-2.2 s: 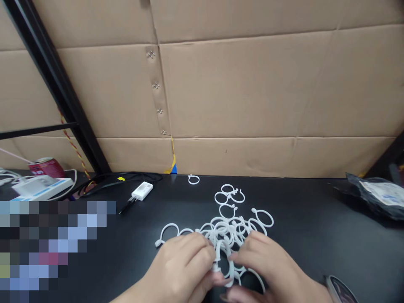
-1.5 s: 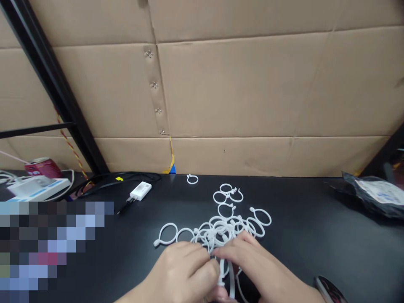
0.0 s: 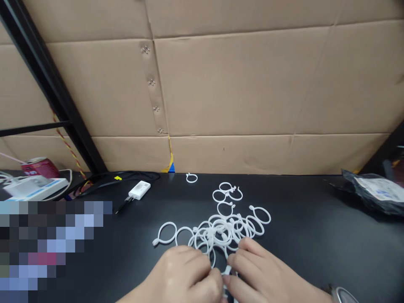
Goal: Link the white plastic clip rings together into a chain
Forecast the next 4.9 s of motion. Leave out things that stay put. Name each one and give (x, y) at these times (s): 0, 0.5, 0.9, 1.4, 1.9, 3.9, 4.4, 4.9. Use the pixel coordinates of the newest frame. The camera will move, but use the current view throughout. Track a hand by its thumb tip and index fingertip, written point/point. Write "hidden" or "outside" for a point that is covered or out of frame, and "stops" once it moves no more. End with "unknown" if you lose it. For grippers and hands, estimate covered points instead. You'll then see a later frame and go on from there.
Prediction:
left hand: (226, 284)/(210, 289) (226, 276)/(207, 294) (224, 281)/(206, 296) (220, 280)/(203, 295) (221, 285)/(200, 302) (222, 297)/(208, 298) (223, 283)/(204, 291) (227, 287)/(205, 295)
right hand: (229, 286)/(233, 295) (229, 280)/(226, 287) (228, 284)/(234, 299) (226, 284)/(235, 296) (226, 285)/(240, 301) unknown

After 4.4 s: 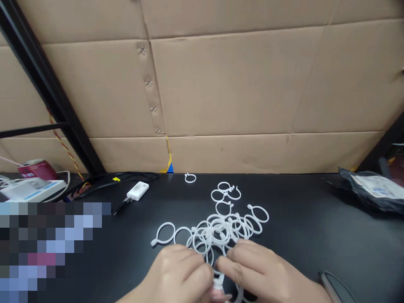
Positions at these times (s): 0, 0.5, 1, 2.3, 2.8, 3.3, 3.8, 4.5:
left hand: (220, 281)/(202, 290) (224, 286)/(203, 294) (222, 288)/(201, 294) (175, 195)/(196, 201) (179, 198)/(204, 201) (185, 203)/(209, 213) stops
right hand: outside/(217, 279) (229, 301)/(227, 297) unknown

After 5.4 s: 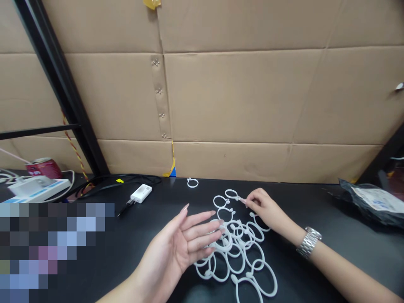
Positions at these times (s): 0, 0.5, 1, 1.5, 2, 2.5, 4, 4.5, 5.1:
white plastic clip ring: (245, 202) (246, 239) (232, 246) (219, 243) (217, 254) (216, 257) (228, 266) (219, 246) (227, 274)
left hand: (189, 206)/(212, 213) (223, 255)/(221, 226) (210, 254)/(223, 233) (204, 249)/(221, 228) (210, 250)/(218, 236) (209, 259)/(224, 245) (216, 266)/(212, 270) (210, 253)/(214, 251) (216, 259)/(226, 251)
right hand: (243, 199)/(249, 206) (242, 212)/(247, 227) (237, 233)/(230, 227) (232, 243)/(224, 236) (227, 258)/(230, 274) (230, 264)/(229, 279) (225, 293)/(219, 244) (233, 251)/(215, 237) (229, 294)/(220, 237)

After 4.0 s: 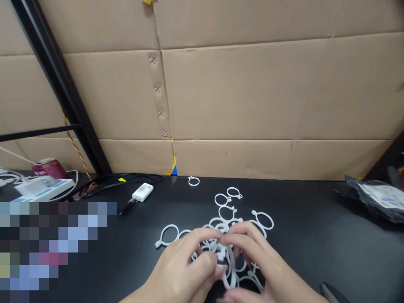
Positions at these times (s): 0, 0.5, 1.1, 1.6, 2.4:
white plastic clip ring: (229, 265) (220, 244) (228, 273) (218, 260) (227, 248)
left hand: (216, 265)/(213, 269) (211, 252)/(215, 250) (217, 258)/(227, 250) (205, 246)/(215, 242) (213, 253)/(218, 222)
right hand: (226, 291)/(220, 243) (235, 250)/(216, 235) (230, 293)/(221, 236) (224, 277)/(225, 251) (225, 262)/(232, 269)

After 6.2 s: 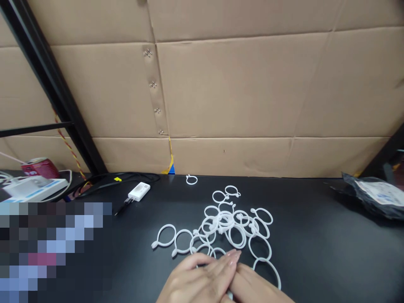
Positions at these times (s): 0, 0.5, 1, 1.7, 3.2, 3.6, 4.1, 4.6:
white plastic clip ring: (230, 295) (234, 294) (234, 283) hidden hidden hidden hidden hidden
white plastic clip ring: (225, 208) (225, 208) (225, 208) (225, 208) (239, 211) (241, 209) (241, 216) (241, 217)
left hand: (225, 302)/(239, 257) (233, 302)/(248, 260) (215, 293)/(223, 229) (184, 204)/(197, 203) (206, 238)/(209, 212) (205, 239)/(209, 213) (206, 240)/(211, 214) (208, 243)/(211, 216)

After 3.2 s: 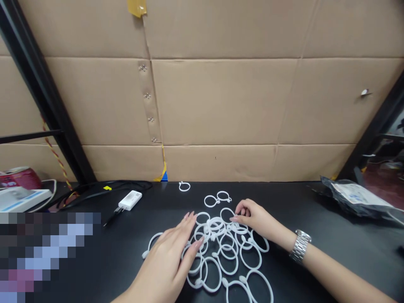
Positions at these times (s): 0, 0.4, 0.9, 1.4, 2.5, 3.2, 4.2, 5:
white plastic clip ring: (228, 215) (229, 214) (230, 220) (229, 221) (204, 248) (206, 265) (210, 266) (210, 273)
left hand: (197, 244)/(200, 218) (196, 244)/(200, 219) (196, 245)/(201, 219) (198, 248)/(202, 221) (199, 239)/(198, 260) (198, 249)/(195, 273) (214, 285)/(215, 241) (217, 298)/(221, 249)
right hand: (231, 217)/(237, 216) (234, 210)/(239, 215) (230, 214)/(236, 213) (233, 221)/(240, 223) (215, 270)/(212, 243) (217, 282)/(217, 269) (229, 273)/(223, 268) (226, 270)/(235, 289)

